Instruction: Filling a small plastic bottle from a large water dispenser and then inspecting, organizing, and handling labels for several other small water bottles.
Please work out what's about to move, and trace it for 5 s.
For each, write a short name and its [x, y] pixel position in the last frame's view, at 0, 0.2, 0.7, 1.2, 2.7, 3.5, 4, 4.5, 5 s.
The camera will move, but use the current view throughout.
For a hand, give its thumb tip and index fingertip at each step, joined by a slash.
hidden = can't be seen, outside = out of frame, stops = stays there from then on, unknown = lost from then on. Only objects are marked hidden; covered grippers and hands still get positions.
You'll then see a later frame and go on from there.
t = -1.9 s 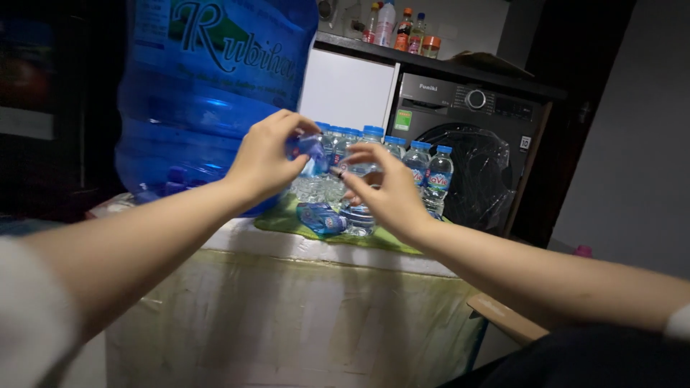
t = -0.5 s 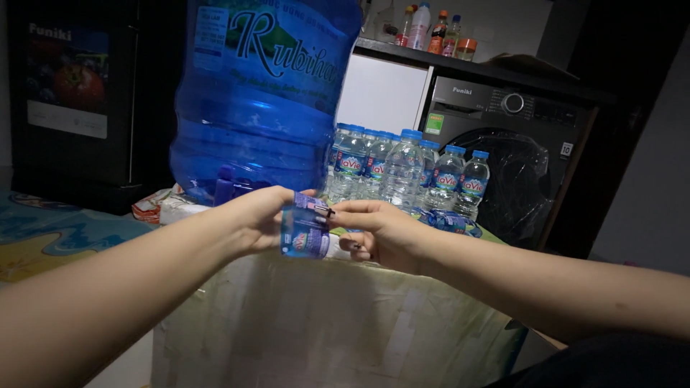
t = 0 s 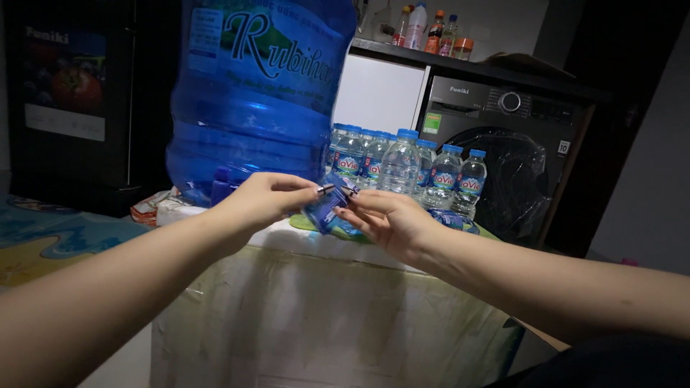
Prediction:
blue plastic bottle label: [329, 207] [331, 200] [325, 241] [334, 234] [351, 207] [349, 194] [397, 236] [412, 218] [437, 212]
full small water bottle with blue cap: [399, 175] [399, 175] [399, 175] [399, 175] [399, 175] [399, 175] [399, 175] [399, 175] [401, 190]
left hand: [322, 194]/[318, 190] [319, 200]/[321, 192] [319, 219]/[333, 220] [320, 219]/[333, 214] [330, 180]/[326, 184] [298, 171]/[306, 166] [308, 150]/[316, 154] [359, 159]/[374, 171] [409, 209]/[382, 173]
right hand: [352, 196]/[351, 196] [357, 189]/[355, 193] [350, 197]/[340, 207] [346, 199]/[346, 213] [365, 184]/[364, 194] [377, 180]/[375, 188] [376, 172]/[375, 173] [410, 172]/[406, 173] [451, 163]/[446, 165]

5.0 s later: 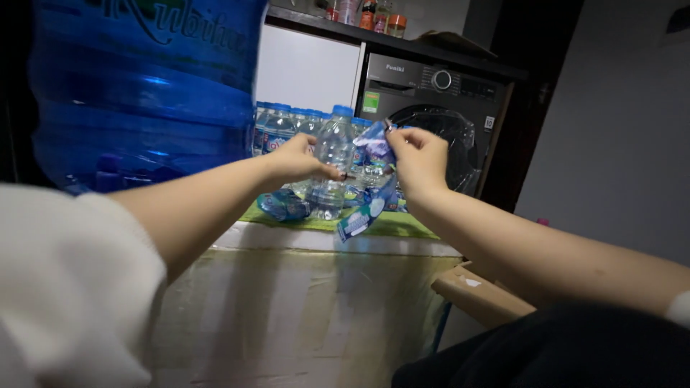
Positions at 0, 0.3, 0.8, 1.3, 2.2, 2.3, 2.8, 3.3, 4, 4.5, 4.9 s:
blue plastic bottle label: [377, 185] [385, 168] [335, 191] [321, 200] [258, 184] [253, 183] [248, 180] [262, 190] [276, 194] [273, 190] [269, 197]
full small water bottle with blue cap: [332, 163] [321, 113] [253, 204] [250, 192] [211, 218] [200, 218] [198, 206] [197, 210] [209, 214] [213, 195] [197, 197]
left hand: [351, 185]/[324, 149] [333, 94]/[321, 109] [264, 136]/[277, 165] [280, 147]/[286, 171] [211, 177]/[239, 208] [206, 175]/[239, 210] [202, 174]/[239, 205] [230, 191]/[250, 214] [240, 193]/[270, 213] [175, 163]/[226, 176] [260, 239]/[236, 177]
right hand: [388, 135]/[384, 137] [380, 113]/[376, 117] [302, 143]/[305, 147] [297, 141]/[297, 146] [279, 196]/[280, 181] [275, 196]/[278, 183] [263, 188]/[276, 192] [271, 190]/[253, 167] [287, 190]/[268, 163] [275, 176]/[269, 161] [265, 179]/[266, 169]

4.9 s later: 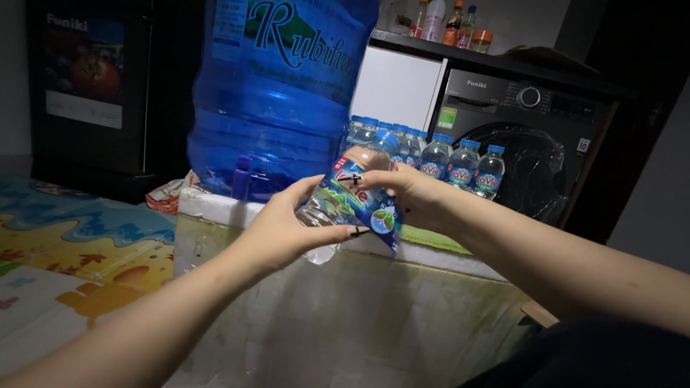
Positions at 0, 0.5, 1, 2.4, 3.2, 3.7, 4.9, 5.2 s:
blue plastic bottle label: [358, 202] [357, 204] [351, 194] [321, 161] [335, 176] [331, 175] [346, 205] [343, 203]
full small water bottle with blue cap: [345, 195] [343, 199] [334, 197] [313, 185] [331, 198] [329, 196] [343, 220] [340, 221]
left hand: [352, 239]/[330, 181] [354, 238]/[331, 196] [336, 214]/[329, 208] [282, 191]/[333, 184] [301, 207]/[340, 188] [316, 201]/[335, 187] [368, 210]/[356, 202] [367, 215]/[352, 196]
right hand: [356, 185]/[355, 175] [354, 185]/[359, 184] [340, 180]/[345, 187] [351, 164]/[350, 165] [353, 171]/[356, 174] [341, 162]/[354, 169] [349, 185]/[347, 181] [348, 183]/[345, 181]

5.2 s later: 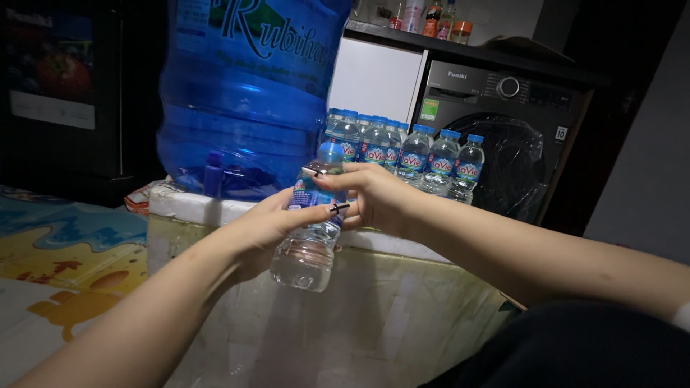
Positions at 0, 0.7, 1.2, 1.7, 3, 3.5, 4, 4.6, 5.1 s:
blue plastic bottle label: [316, 202] [323, 202] [325, 197] [344, 172] [443, 129] [443, 126] [416, 147] [405, 160] [406, 161]
full small water bottle with blue cap: [313, 220] [317, 216] [320, 209] [342, 198] [442, 132] [437, 141] [415, 155] [404, 166] [405, 167]
curled blue plastic bottle label: hidden hidden hidden hidden [407, 208] [407, 208] [431, 208] [409, 211] [398, 207]
left hand: [338, 213]/[325, 194] [329, 193]/[341, 186] [345, 206]/[343, 181] [300, 178]/[354, 170] [434, 152]/[415, 130] [419, 200]/[403, 186] [421, 199]/[435, 199] [411, 207]/[413, 192] [393, 183]/[395, 175]
right hand: [319, 181]/[318, 178] [326, 182]/[341, 171] [331, 177]/[339, 162] [366, 150]/[349, 166] [423, 148]/[450, 152] [427, 142]/[459, 140] [406, 164]/[430, 156] [402, 182]/[411, 176] [407, 181]/[428, 175]

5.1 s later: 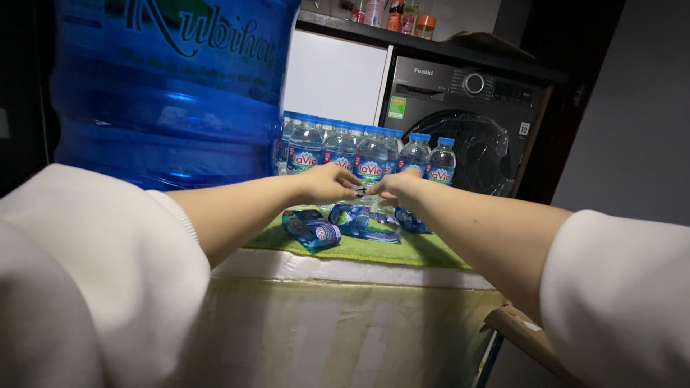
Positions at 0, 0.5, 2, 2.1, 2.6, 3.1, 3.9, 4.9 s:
blue plastic bottle label: [370, 170] [353, 184] stops
full small water bottle with blue cap: [369, 178] [352, 189] stops
open cardboard box: [528, 339] [528, 339] [592, 265] [640, 264] [686, 280] outside outside hidden
empty clear plastic bottle: hidden hidden [573, 295] [592, 293] [642, 271] [589, 335] [420, 241] [232, 262]
blue bottle cap: hidden hidden hidden hidden hidden [514, 293] [420, 160] hidden
left hand: [356, 197]/[358, 186] [333, 182]/[355, 180] [501, 176]/[492, 186] [518, 163]/[510, 173] [535, 146]/[522, 154] [466, 282]/[455, 268] [406, 158]/[422, 152] [246, 186]/[208, 190]
right hand: [373, 192]/[396, 183] [396, 179]/[407, 173] [564, 266]/[579, 269] [570, 270]/[587, 270] [587, 267]/[604, 261] [558, 323]/[541, 297] [427, 225]/[397, 195] [193, 276]/[236, 214]

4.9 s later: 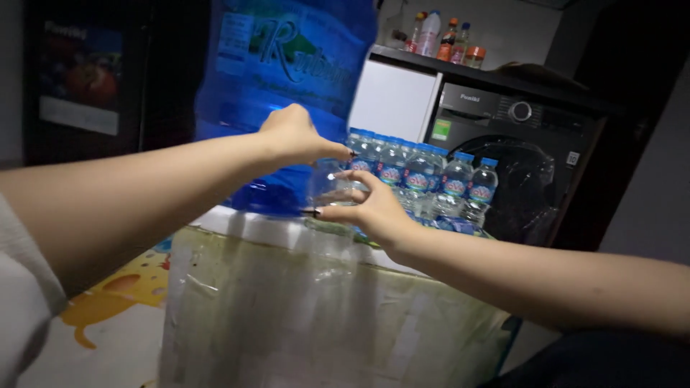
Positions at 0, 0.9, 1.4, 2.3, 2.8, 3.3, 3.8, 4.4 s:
empty clear plastic bottle: [332, 216] [308, 291] [270, 276] [258, 267] stops
blue bottle cap: hidden [317, 203] [372, 217] stops
left hand: [345, 157]/[312, 159] [315, 209]/[322, 198] [267, 133]/[265, 123] [290, 157]/[281, 158] [296, 157]/[284, 158] [298, 158]/[286, 159] [297, 158]/[282, 158] [300, 159]/[273, 155]
right hand: [317, 215]/[336, 178] [317, 270]/[293, 244] [280, 254]/[280, 243] [265, 247]/[281, 239] stops

